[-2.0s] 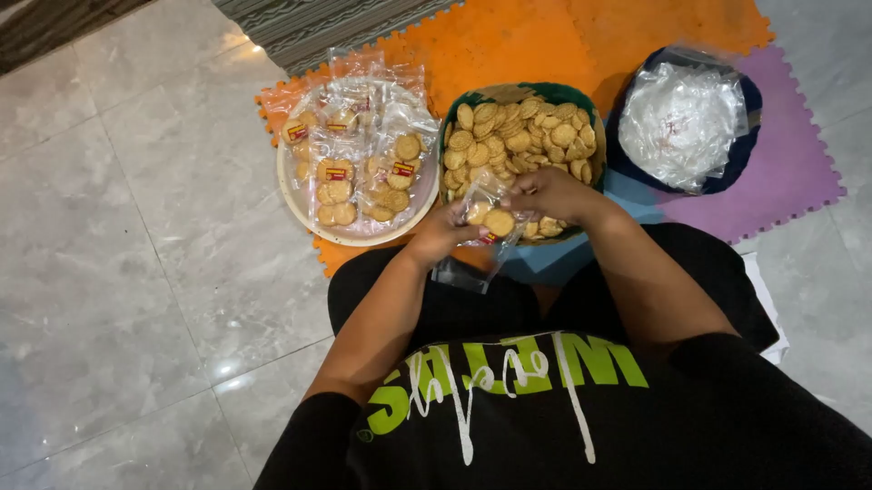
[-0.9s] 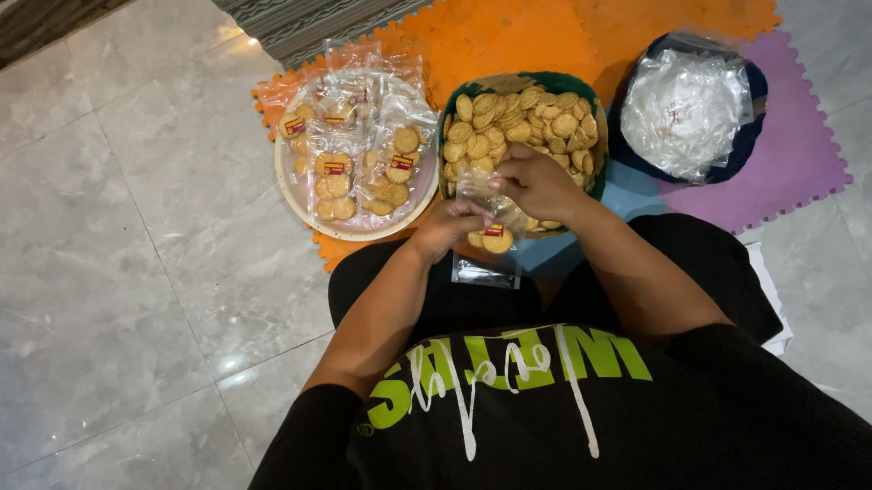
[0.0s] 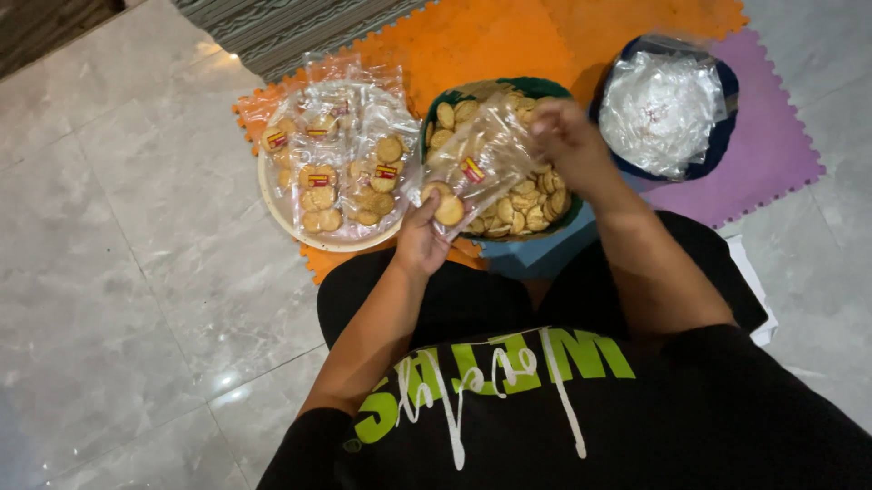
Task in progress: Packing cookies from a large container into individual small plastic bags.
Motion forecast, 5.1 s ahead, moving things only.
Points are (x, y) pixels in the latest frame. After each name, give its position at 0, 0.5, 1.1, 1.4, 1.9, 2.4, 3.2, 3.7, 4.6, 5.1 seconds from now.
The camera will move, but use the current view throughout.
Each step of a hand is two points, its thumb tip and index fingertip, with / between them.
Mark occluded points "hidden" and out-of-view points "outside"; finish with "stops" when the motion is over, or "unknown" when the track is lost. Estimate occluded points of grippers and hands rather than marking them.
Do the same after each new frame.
clear plastic bag with red label: (477, 166) (444, 167) (444, 171) (445, 169) (445, 171) (457, 178) (452, 178) (462, 184) stops
round golden cookie: hidden hidden hidden hidden (550, 167) (545, 176) (534, 167) (538, 149) (519, 163) (506, 176)
left hand: (435, 186)/(441, 188) (404, 183)/(412, 188) (402, 186)/(410, 193) (403, 186)/(409, 193) (403, 186)/(410, 192) (418, 188)/(423, 191) (414, 190)/(419, 190) (427, 192)/(426, 191) (434, 195)/(432, 196) (433, 194)/(434, 193)
right hand: (532, 124)/(534, 112) (538, 204)/(548, 182) (551, 196)/(555, 188) (552, 197)/(553, 183) (556, 165)/(540, 144) (554, 164)/(538, 154) (530, 168)/(536, 164) (533, 153)/(550, 133) (520, 164)/(536, 151) (513, 184)/(527, 152)

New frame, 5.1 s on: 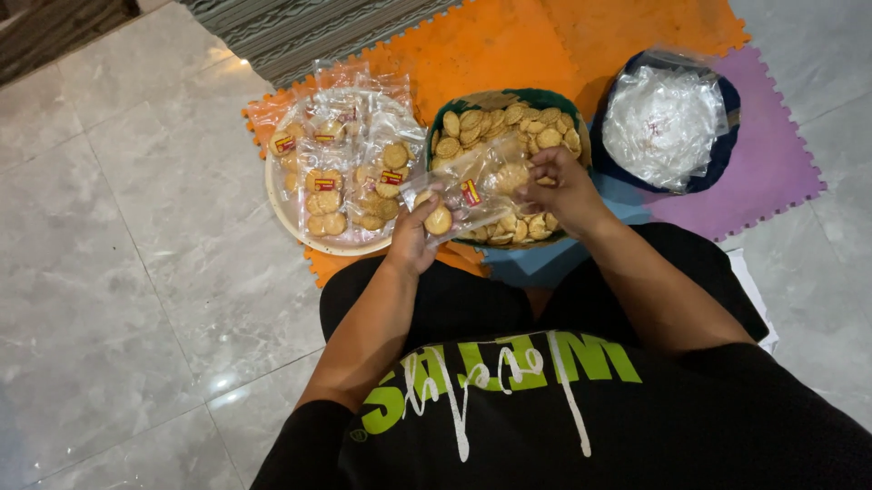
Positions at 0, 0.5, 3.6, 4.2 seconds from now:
clear plastic bag with red label: (471, 191) (478, 194) (433, 166) (440, 169)
round golden cookie: (511, 178) (489, 188) (419, 174) (428, 177)
left hand: (438, 195)/(439, 194) (444, 198)/(441, 198) (411, 194)/(413, 190) (420, 193)/(412, 189)
right hand: (518, 186)/(532, 155) (517, 207)/(510, 183) (820, 192)/(842, 174) (543, 209)/(559, 190)

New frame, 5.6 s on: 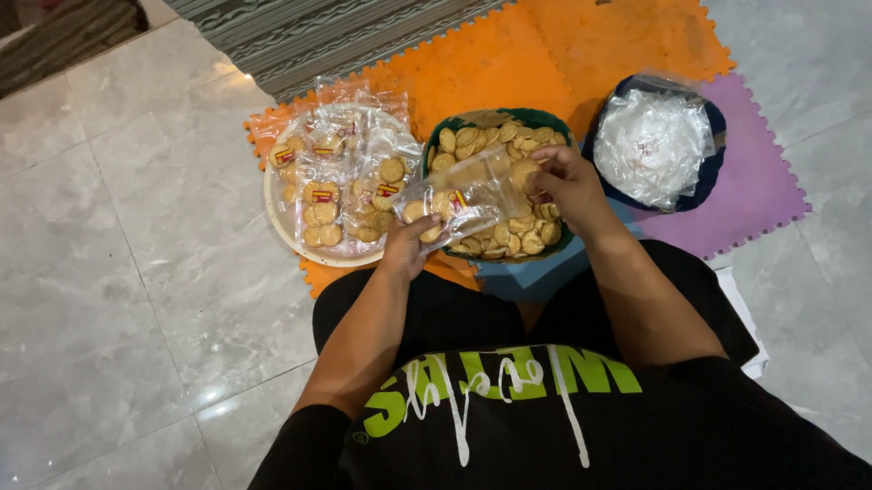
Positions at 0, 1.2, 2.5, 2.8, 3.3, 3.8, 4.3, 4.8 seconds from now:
clear plastic bag with red label: (461, 199) (469, 208) (438, 179) (430, 180) (444, 188) (440, 182) (423, 182) (436, 191)
round golden cookie: (446, 203) (456, 208) (420, 184) (408, 185) (423, 194) (419, 187) hidden hidden
round golden cookie: (526, 177) (475, 217) (433, 199) (423, 197) (439, 206) (434, 199) (418, 197) (424, 209)
left hand: (440, 218)/(428, 211) (456, 228)/(440, 210) (413, 201)/(406, 197) (390, 189)/(396, 193) (401, 199)/(409, 205) (400, 195)/(409, 198) (380, 195)/(391, 190) (387, 197)/(399, 198)
right hand: (529, 176)/(532, 158) (495, 218)/(493, 198) (525, 169)/(517, 155) (498, 202)/(497, 195) (464, 203)/(478, 192) (461, 203)/(479, 193) (449, 187)/(471, 188) (520, 137)/(524, 131)

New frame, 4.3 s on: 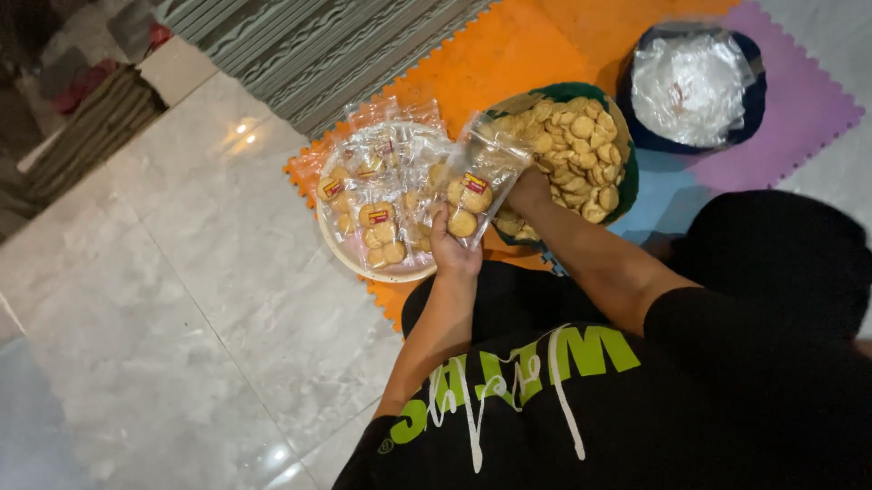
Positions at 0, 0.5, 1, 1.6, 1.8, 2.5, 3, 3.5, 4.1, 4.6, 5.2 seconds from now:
clear plastic bag with red label: (477, 184) (491, 189) (506, 191) (531, 188) (537, 189) (553, 188) (549, 189) (545, 187) (555, 194) (551, 192) (558, 200)
round golden cookie: (476, 199) (484, 209) (501, 206) (527, 205) (533, 205) (546, 205) (542, 205) (541, 204) (550, 211) (547, 207) (551, 213)
round golden cookie: hidden (571, 125) (585, 110) (593, 134) (593, 136) (585, 160) (577, 158) (567, 159) (566, 174) (564, 177) (568, 199)
round golden cookie: hidden hidden hidden hidden (615, 132) (612, 137) (611, 145) (617, 154) (617, 165) (599, 157) (599, 189)
left hand: (440, 205)/(448, 199) (447, 205)/(457, 205) (479, 208)/(477, 208) (504, 205)/(497, 204) (510, 207)/(502, 205) (526, 206)/(516, 205) (523, 209)/(513, 210) (522, 208)/(512, 207) (531, 213)/(518, 208) (530, 210)/(516, 204) (534, 215)/(522, 207)
right hand: (500, 184)/(520, 181) (567, 116)/(568, 110) (584, 103)/(584, 90) (603, 129)/(603, 121) (601, 131)/(602, 119) (592, 143)/(594, 130) (602, 153)/(592, 140) (612, 157)/(599, 148) (615, 178)/(596, 170) (610, 150)/(603, 134) (614, 174)/(610, 177)

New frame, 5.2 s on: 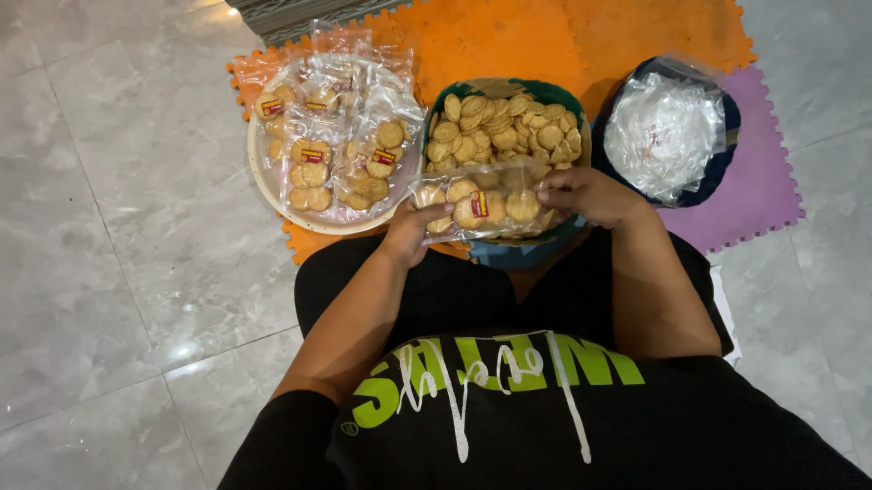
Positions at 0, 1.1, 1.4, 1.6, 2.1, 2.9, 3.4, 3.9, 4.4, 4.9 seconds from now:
clear plastic bag with red label: (481, 203) (475, 193) (478, 195) (478, 195) (477, 189) (493, 215) (498, 224) (485, 226) (488, 225) (495, 228)
round golden cookie: (522, 206) (505, 182) (496, 186) (497, 186) (492, 173) (501, 192) hidden hidden hidden hidden
left hand: (453, 210)/(445, 197) (447, 201)/(440, 193) (449, 204)/(442, 195) (449, 203)/(443, 193) (451, 205)/(447, 194) (437, 192)/(462, 187) (490, 194)/(489, 193) (477, 185)/(474, 185) (469, 176)/(475, 193) (478, 192)/(476, 200)
right hand: (539, 196)/(535, 198) (524, 191)/(525, 165) (517, 195)/(513, 174) (516, 201)/(517, 179) (515, 193)/(513, 158) (535, 203)/(521, 183) (505, 176)/(509, 160) (479, 190)/(484, 185) (495, 182)/(497, 177) (476, 193)/(491, 191)

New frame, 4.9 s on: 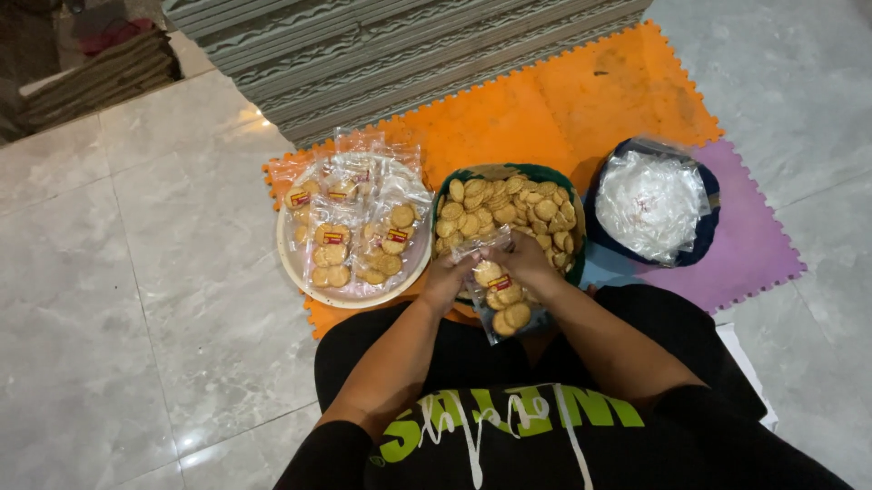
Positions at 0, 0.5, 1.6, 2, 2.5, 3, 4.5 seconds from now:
left hand: (479, 252)/(478, 260) (477, 255)/(478, 253) (463, 249)/(464, 247) (478, 260)/(476, 256) stops
right hand: (478, 253)/(492, 251) (487, 248)/(491, 248) (498, 240)/(499, 237) (487, 257)/(489, 251) (494, 243)/(499, 241) (489, 251)/(492, 246) (487, 252)/(492, 248)

